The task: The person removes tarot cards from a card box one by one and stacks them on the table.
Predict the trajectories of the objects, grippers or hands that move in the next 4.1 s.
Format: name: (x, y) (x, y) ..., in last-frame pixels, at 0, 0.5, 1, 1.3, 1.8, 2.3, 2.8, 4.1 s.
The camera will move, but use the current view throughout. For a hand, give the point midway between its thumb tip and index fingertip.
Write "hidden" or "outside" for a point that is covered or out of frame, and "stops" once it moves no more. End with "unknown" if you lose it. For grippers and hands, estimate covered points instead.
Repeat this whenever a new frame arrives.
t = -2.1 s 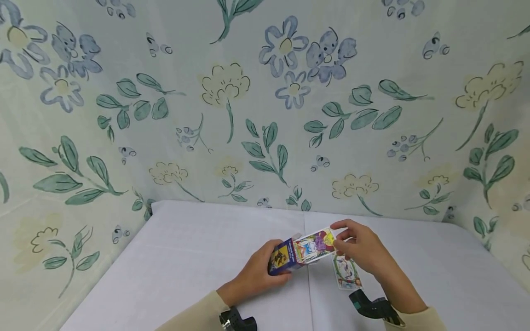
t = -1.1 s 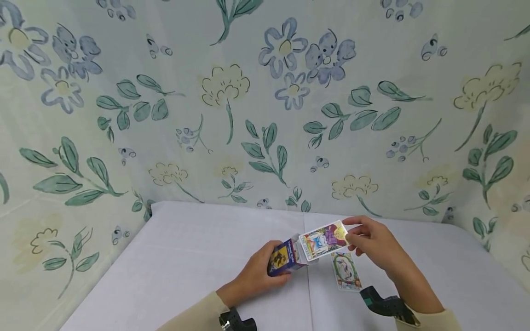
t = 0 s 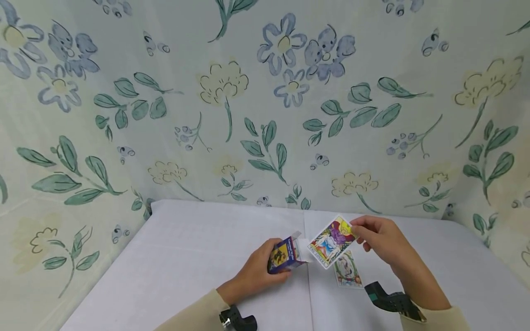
colorful tarot card with purple angel and yellow sun: (333, 242) (338, 247) (343, 246) (344, 247) (347, 247) (350, 251) (351, 253) (351, 260)
right hand: (355, 228) (355, 228) (358, 227) (358, 227) (359, 231) (362, 232) (362, 235) (358, 242)

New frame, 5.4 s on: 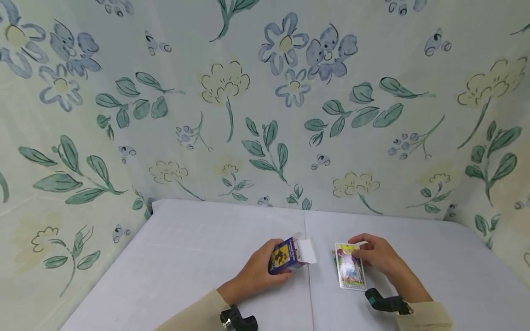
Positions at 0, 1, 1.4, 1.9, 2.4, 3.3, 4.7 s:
colorful tarot card with purple angel and yellow sun: (350, 267) (347, 267) (346, 268) (346, 268) (345, 270) (347, 268) (344, 278)
right hand: (356, 249) (355, 252) (353, 252) (352, 254) (352, 255) (353, 252) (327, 237)

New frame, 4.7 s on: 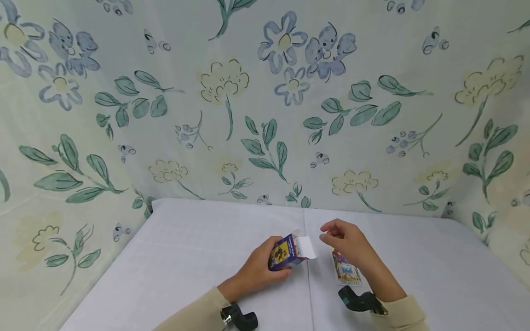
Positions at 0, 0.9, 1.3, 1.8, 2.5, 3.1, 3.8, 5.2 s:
white tarot card with line drawing: hidden hidden hidden hidden (301, 244) (303, 245) (307, 246) (314, 241)
right hand: (326, 235) (310, 242) (305, 246) (304, 250) (307, 250) (312, 246) (318, 243) (335, 236)

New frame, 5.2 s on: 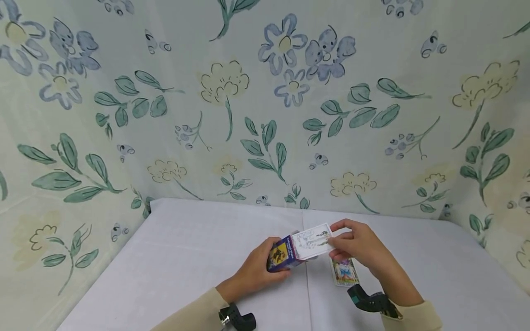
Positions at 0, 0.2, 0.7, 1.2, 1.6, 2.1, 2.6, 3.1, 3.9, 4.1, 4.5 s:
white tarot card with line drawing: (313, 242) (315, 241) (319, 237) (325, 234) (330, 231) (337, 226) (341, 233) (347, 240) (351, 248) (350, 249) (348, 252)
right hand: (334, 237) (336, 236) (341, 238) (348, 234) (353, 231) (357, 230) (360, 226) (361, 227) (362, 232) (361, 233) (360, 237)

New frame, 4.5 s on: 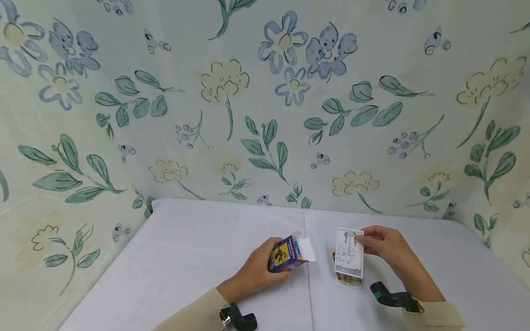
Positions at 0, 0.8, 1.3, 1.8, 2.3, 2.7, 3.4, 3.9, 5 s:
white tarot card with line drawing: (349, 253) (349, 261) (348, 263) (347, 263) (345, 264) (345, 265) (346, 267) (346, 265) (344, 269)
right hand: (363, 237) (360, 245) (358, 249) (359, 249) (357, 251) (358, 254) (358, 253) (357, 253) (356, 248)

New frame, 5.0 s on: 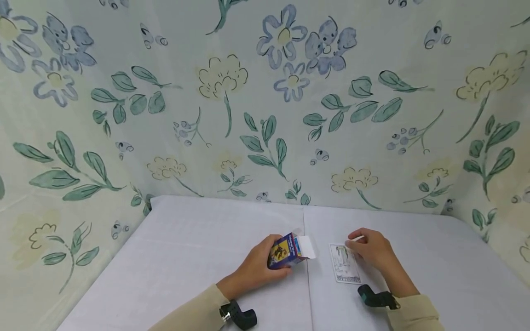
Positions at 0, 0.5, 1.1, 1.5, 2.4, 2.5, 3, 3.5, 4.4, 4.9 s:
blue tarot card with yellow stars: hidden hidden hidden hidden (298, 244) (298, 244) (298, 244) (299, 244) (305, 246) (311, 243)
right hand: (355, 244) (341, 232) (329, 230) (316, 237) (305, 249) (305, 250) (305, 249) (306, 249) (315, 243) (324, 238)

